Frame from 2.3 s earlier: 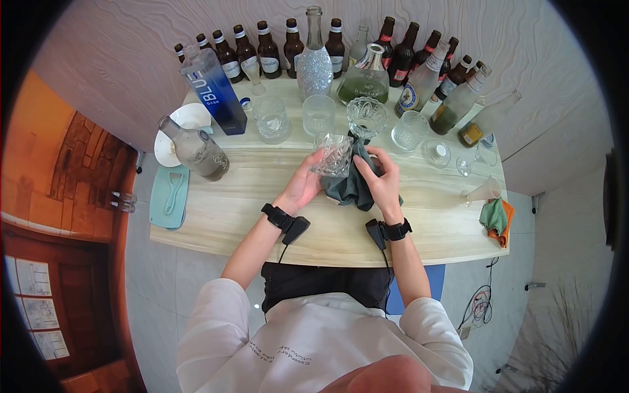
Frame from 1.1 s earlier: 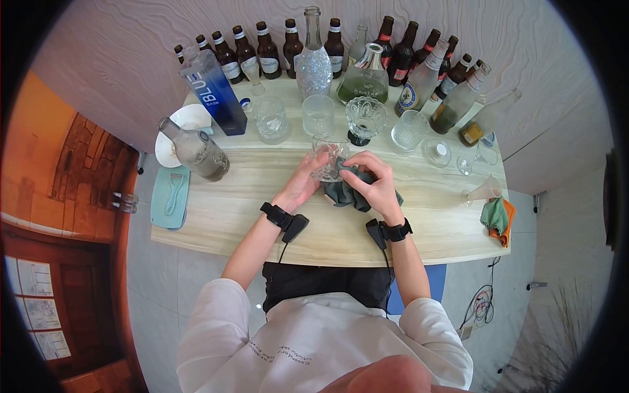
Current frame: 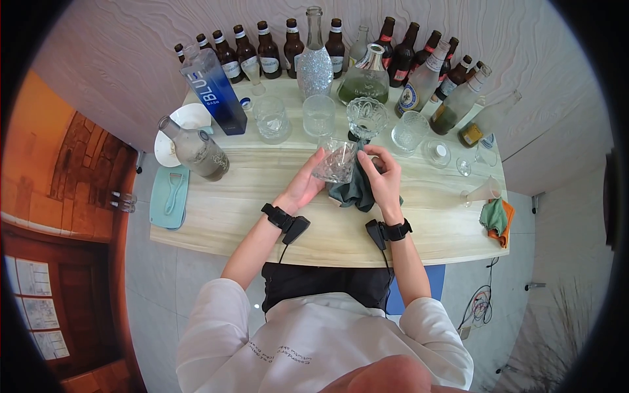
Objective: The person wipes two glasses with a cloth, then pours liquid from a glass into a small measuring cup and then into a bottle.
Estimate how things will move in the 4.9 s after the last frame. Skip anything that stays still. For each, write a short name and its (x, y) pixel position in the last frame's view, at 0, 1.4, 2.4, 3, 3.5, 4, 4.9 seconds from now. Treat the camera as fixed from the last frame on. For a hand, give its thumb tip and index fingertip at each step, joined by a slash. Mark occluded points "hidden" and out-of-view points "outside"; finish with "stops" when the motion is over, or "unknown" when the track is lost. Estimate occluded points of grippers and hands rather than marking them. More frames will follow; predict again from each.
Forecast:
patterned cut-glass tumbler: (335, 160) (338, 163) (334, 157) (333, 148) (336, 160) (367, 137) (455, 145)
dark grey-green cloth: (354, 187) (357, 184) (354, 183) (349, 186) (357, 187) (358, 189) (350, 174)
left hand: (320, 146)/(342, 149) (324, 153)/(345, 150) (319, 150)/(342, 146) (318, 145)/(340, 144) (333, 164)/(339, 149) (373, 154)/(365, 112) (461, 164)/(450, 129)

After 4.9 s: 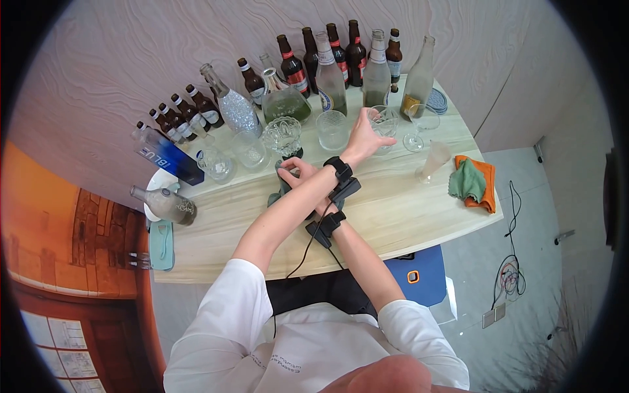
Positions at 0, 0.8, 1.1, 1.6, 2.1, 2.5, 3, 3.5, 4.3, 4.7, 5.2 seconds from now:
dark grey-green cloth: (282, 191) (282, 190) (281, 190) (282, 193) (308, 208) (294, 200) (285, 195) (278, 188) (282, 206) (284, 195) (279, 195)
clear stemmed martini glass: (420, 125) (420, 125) (420, 125) (426, 127) (422, 93) (277, 117) (252, 172) (243, 177) (259, 183) (261, 182) (261, 176)
left hand: (396, 142)/(374, 111) (391, 140)/(365, 101) (417, 138)/(401, 89) (432, 134)/(422, 100) (432, 96)/(415, 56) (295, 125)/(257, 75) (260, 178)/(243, 145) (252, 187)/(234, 153) (268, 199)/(254, 156) (264, 199)/(259, 159) (249, 178)/(259, 162)
right hand: (279, 171)/(283, 166) (278, 170)/(283, 165) (278, 170)/(284, 165) (279, 169)/(285, 166) (279, 174)/(282, 167) (279, 171)/(283, 165) (282, 167)/(284, 161) (284, 164)/(286, 157) (273, 179)/(271, 175) (284, 165)/(284, 159) (281, 168)/(282, 161)

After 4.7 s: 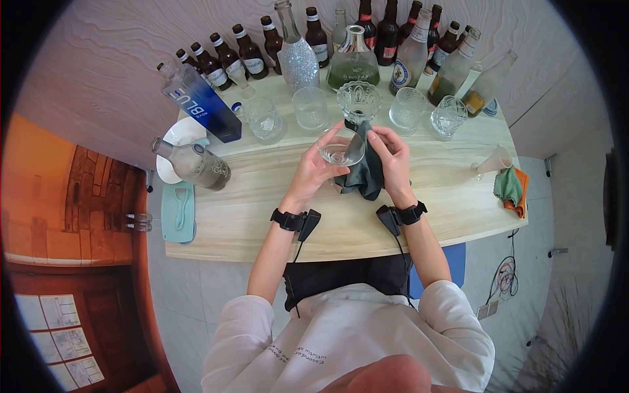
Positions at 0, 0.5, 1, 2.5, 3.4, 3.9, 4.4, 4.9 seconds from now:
clear stemmed martini glass: (340, 150) (336, 143) (335, 138) (340, 138) stops
left hand: (352, 173)/(339, 123) (328, 144)/(334, 126) (338, 149)/(344, 136) (339, 152)/(349, 161) (340, 151)/(345, 152) (340, 151)/(348, 151) (339, 150)/(348, 148) (339, 151)/(342, 144)
right hand: (370, 136)/(366, 129) (367, 140)/(367, 131) (365, 140)/(367, 131) (359, 147)/(362, 139) (368, 139)/(372, 133) (355, 148)/(357, 140) (367, 139)/(371, 132) (355, 148)/(358, 141)

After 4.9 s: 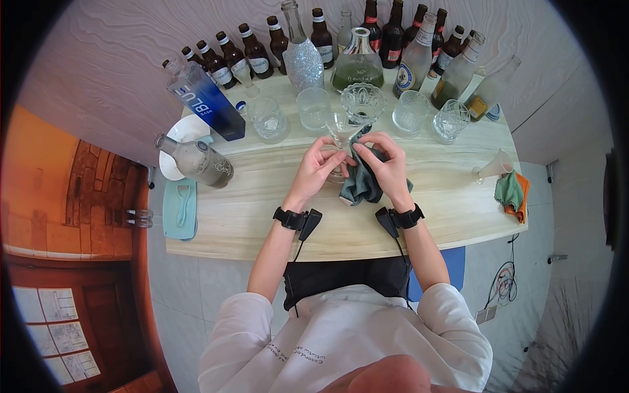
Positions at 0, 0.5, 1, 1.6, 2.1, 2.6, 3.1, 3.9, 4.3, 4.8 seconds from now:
right hand: (358, 149)/(361, 142) (355, 152)/(357, 145) (363, 145)/(365, 139) (358, 148)/(361, 144) (362, 145)/(364, 140) (364, 143)/(368, 139) (355, 151)/(358, 145) (372, 138)/(373, 133) (369, 141)/(370, 137) (362, 147)/(363, 142)

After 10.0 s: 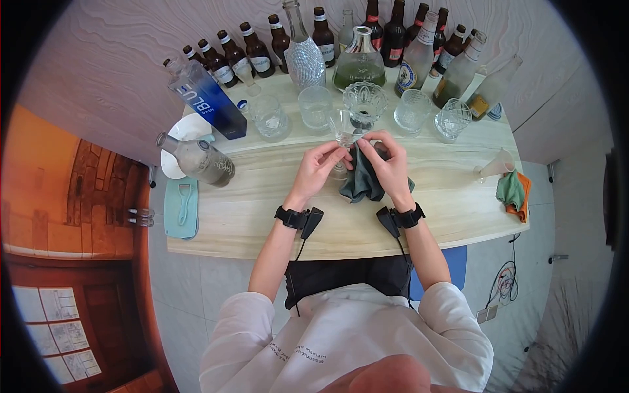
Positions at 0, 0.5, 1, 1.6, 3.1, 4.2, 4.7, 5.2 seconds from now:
dark grey-green cloth: (363, 177) (363, 175) (364, 172) (363, 170) (366, 169) (374, 165) (369, 160) (363, 165)
clear stemmed martini glass: (347, 134) (342, 134) (343, 135) (343, 135) (347, 137) (355, 159) (336, 132) (320, 128)
left hand: (344, 153)/(353, 148) (345, 153)/(352, 147) (343, 150)/(345, 150) (345, 152)/(349, 149) (346, 152)/(350, 152) (350, 172)/(359, 176) (342, 148)/(351, 150) (330, 144)/(330, 131)
right hand: (363, 145)/(365, 140) (363, 144)/(365, 139) (366, 143)/(368, 137) (368, 141)/(370, 136) (368, 141)/(369, 137) (381, 132)/(380, 129) (379, 136)/(379, 133) (365, 144)/(365, 141)

